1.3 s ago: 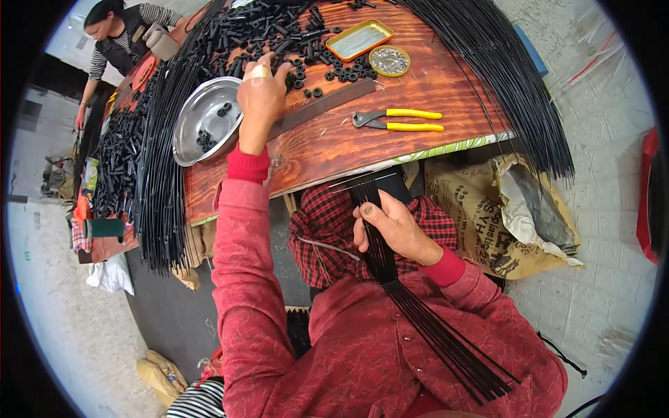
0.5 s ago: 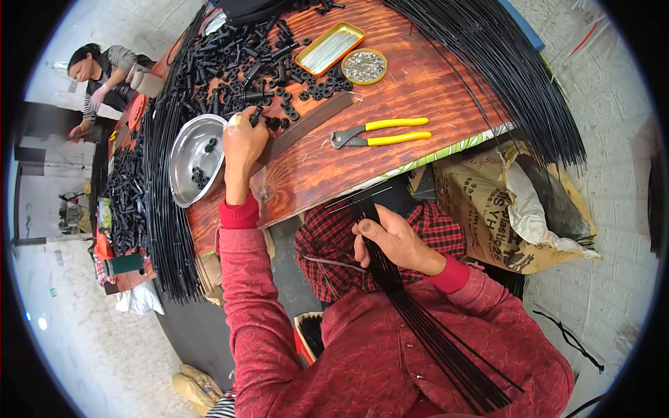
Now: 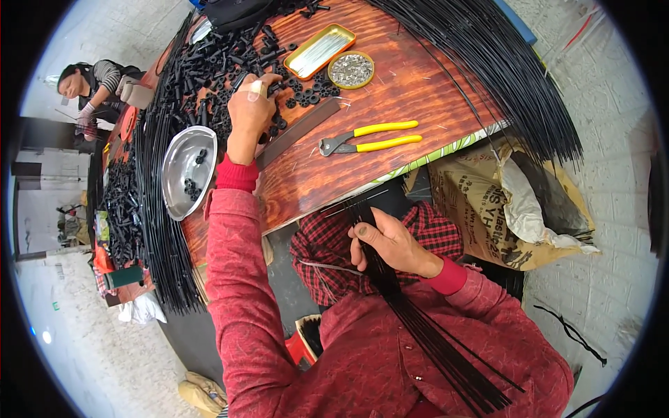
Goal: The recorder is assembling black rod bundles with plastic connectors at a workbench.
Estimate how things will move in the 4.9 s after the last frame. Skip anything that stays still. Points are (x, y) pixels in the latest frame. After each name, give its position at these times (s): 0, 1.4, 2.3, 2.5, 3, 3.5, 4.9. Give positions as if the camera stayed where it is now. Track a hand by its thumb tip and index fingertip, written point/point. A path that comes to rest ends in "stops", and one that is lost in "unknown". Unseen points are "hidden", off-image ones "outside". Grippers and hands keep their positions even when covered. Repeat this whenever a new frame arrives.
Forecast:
wired bundle of black rods: (394, 298) (383, 321) (383, 314) (382, 315) (385, 313) stops
long black plastic sleeve connector: (239, 82) (277, 249) (281, 237) (279, 238) (275, 251) (276, 255) (273, 265)
left hand: (275, 89)/(277, 77) (298, 247)/(304, 232) (299, 234)/(304, 222) (299, 236)/(302, 227) (296, 240)/(300, 223) (304, 251)/(298, 227) (303, 253)/(296, 229)
right hand: (360, 224)/(355, 234) (335, 266)/(333, 266) (335, 256)/(334, 259) (333, 256)/(334, 260) (328, 255)/(328, 257) (323, 259)/(323, 259) (321, 260)/(320, 267)

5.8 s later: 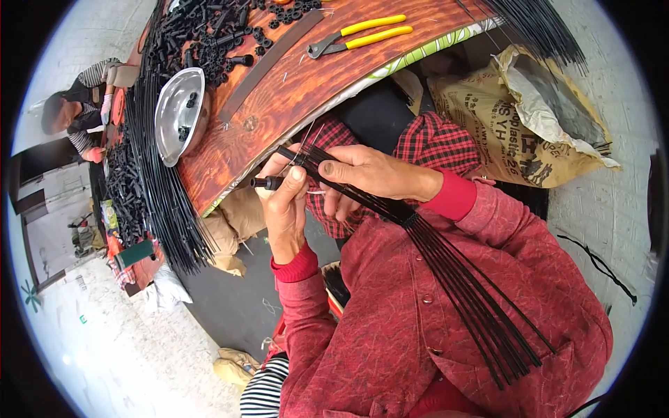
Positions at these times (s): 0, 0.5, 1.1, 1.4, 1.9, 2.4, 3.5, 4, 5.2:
long black plastic sleeve connector: (267, 183) (266, 179) (265, 178) (264, 182) (267, 182) (270, 175) (245, 145) (243, 166) (268, 181)
left hand: (299, 170)/(295, 147) (299, 166)/(293, 142) (299, 167)/(291, 145) (298, 172)/(290, 152) (301, 173)/(294, 155) (305, 167)/(299, 154) (241, 151)/(246, 126) (250, 168)/(253, 151) (294, 162)/(285, 176)
right hand: (322, 166)/(314, 181) (323, 160)/(307, 174) (324, 152)/(316, 167) (321, 158)/(318, 173) (322, 164)/(319, 177) (326, 154)/(319, 167) (311, 161)/(307, 174) (316, 153)/(309, 165) (317, 155)/(309, 164)

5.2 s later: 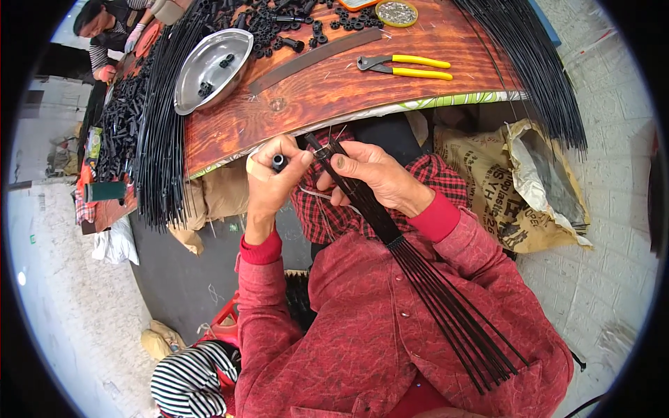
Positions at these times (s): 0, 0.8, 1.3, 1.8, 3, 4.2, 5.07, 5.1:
long black plastic sleeve connector: (279, 162) (276, 151) (273, 128) (278, 130) (282, 145) stops
short black plastic hub connector: (315, 144) (317, 142) (304, 152) (304, 154) (304, 162) (310, 164) stops
left hand: (311, 154)/(297, 164) (298, 157)/(299, 147) (264, 125)/(283, 111) (270, 129)/(289, 112) (287, 154)/(286, 126) (306, 174)/(286, 130) stops
right hand: (337, 154)/(322, 161) (337, 153)/(323, 159) (327, 160)/(315, 172) (327, 161)/(315, 174) (324, 165)/(311, 176) (327, 168)/(311, 178) (326, 165)/(315, 182) (326, 165)/(315, 182)

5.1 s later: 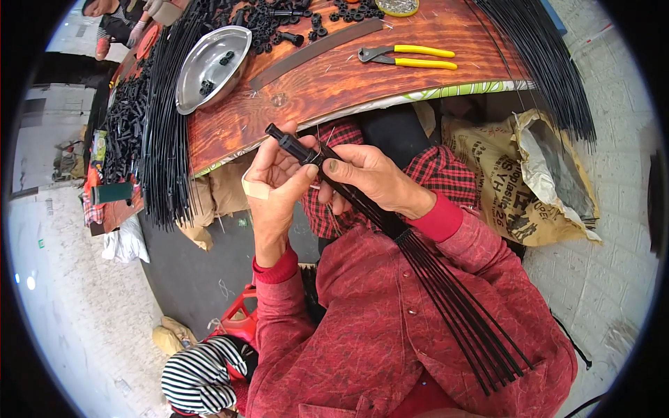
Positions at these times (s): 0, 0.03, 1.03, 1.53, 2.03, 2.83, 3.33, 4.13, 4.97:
wired bundle of black rods: (402, 235) (403, 235) (401, 237) (405, 236) (393, 219) (288, 148) (289, 145) (305, 148) (308, 145)
long black plastic sleeve connector: (287, 142) (288, 142) (286, 151) (291, 146) (332, 77) (255, 92) (256, 97) (253, 89) (258, 83)
short black plastic hub connector: (314, 158) (314, 158) (313, 164) (317, 162) (343, 97) (275, 109) (278, 114) (275, 106) (280, 102)
left hand: (311, 166)/(287, 124) (311, 166)/(287, 124) (307, 177)/(288, 132) (310, 180)/(297, 126) (395, 265)/(355, 152) (271, 121)/(263, 99) (277, 123)/(269, 105) (274, 114)/(266, 101) (279, 109)/(271, 98)
right hand: (328, 161)/(318, 177) (328, 161)/(318, 178) (323, 167)/(319, 182) (329, 163)/(314, 172) (348, 104)/(338, 108) (282, 120)/(281, 95) (293, 129)/(292, 103) (296, 127)/(307, 115) (303, 107)/(306, 108)

